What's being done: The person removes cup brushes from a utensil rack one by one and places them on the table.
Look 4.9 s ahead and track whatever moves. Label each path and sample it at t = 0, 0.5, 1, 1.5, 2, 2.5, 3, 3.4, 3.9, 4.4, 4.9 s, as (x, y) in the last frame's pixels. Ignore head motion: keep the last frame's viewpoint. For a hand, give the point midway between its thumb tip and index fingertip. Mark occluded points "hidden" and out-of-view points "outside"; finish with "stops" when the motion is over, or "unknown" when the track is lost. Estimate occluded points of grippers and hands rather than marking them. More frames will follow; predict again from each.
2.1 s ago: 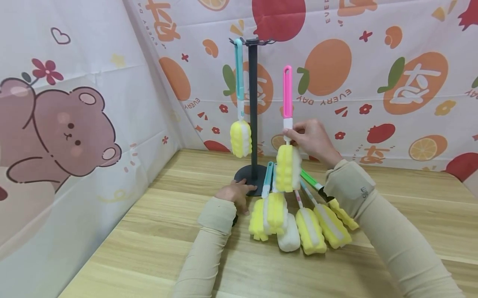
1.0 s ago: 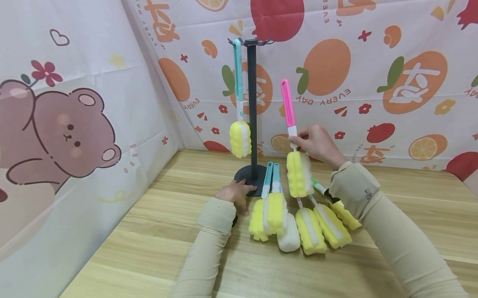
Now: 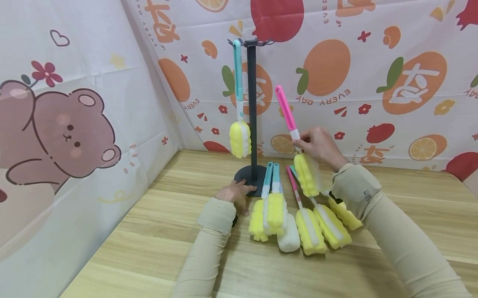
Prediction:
pink-handled yellow sponge brush: (298, 143) (299, 144) (302, 147) (306, 151) (310, 152) (315, 153) (319, 155) (325, 159) (328, 164) (330, 167) (331, 169)
right hand: (282, 144) (285, 146) (287, 148) (290, 150) (296, 152) (300, 152) (306, 155) (310, 158) (313, 162) (314, 166) (315, 168)

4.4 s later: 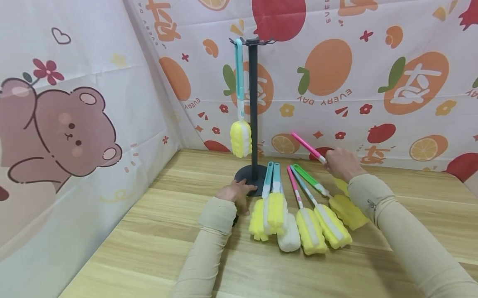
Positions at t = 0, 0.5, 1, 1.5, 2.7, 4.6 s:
pink-handled yellow sponge brush: (331, 167) (332, 169) (335, 170) (336, 172) (336, 178) (337, 184)
right hand: (315, 166) (316, 167) (319, 170) (320, 171) (320, 176) (323, 181)

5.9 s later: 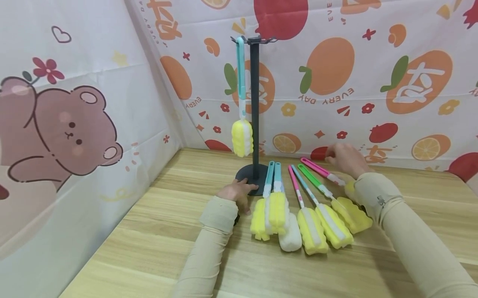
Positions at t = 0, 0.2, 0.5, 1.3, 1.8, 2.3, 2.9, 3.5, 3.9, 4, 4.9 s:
right hand: (314, 160) (313, 158) (310, 154) (299, 146) (283, 141) (273, 135) (263, 131) (255, 128) (251, 125) (250, 124) (238, 118)

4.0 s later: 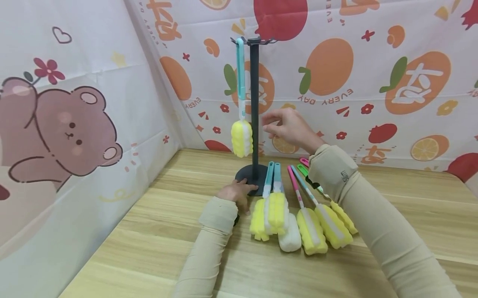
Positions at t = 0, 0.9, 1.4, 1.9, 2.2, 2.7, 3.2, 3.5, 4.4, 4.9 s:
teal-handled yellow sponge brush: (242, 103) (242, 103) (242, 103) (240, 108) (244, 108) (247, 107) (246, 107) (248, 108) (247, 110) (252, 114)
right hand: (250, 124) (238, 118) (230, 111) (226, 110) (228, 116) (231, 114) (231, 114) (231, 115) (231, 117) (236, 120)

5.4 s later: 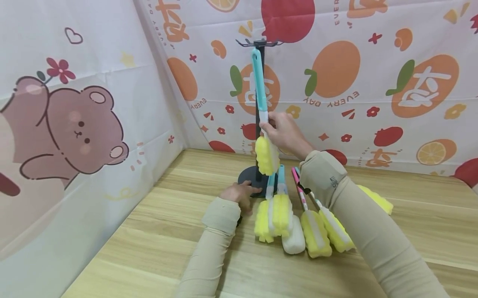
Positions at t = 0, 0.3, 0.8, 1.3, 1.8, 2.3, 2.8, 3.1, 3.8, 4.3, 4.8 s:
teal-handled yellow sponge brush: (264, 118) (268, 120) (275, 121) (282, 123) (287, 125) (289, 131) (293, 134) (294, 135) (296, 143) (296, 148) (296, 152)
right hand: (247, 124) (252, 124) (259, 126) (265, 130) (270, 132) (272, 137) (275, 140) (276, 141) (280, 148) (281, 153) (281, 155)

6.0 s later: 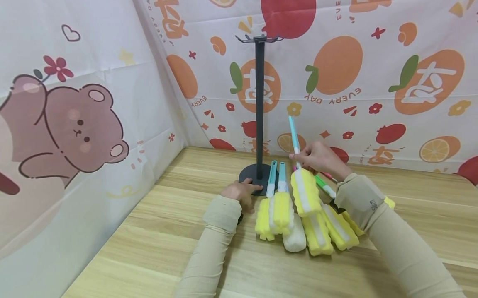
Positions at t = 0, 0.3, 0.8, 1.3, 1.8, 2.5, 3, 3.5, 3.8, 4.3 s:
teal-handled yellow sponge brush: (299, 165) (299, 166) (299, 172) (299, 178) (298, 181) (297, 187) (296, 189) (299, 196) stops
right hand: (284, 163) (285, 166) (286, 170) (285, 176) (285, 179) (283, 184) (283, 187) (283, 191) (282, 191) (287, 185)

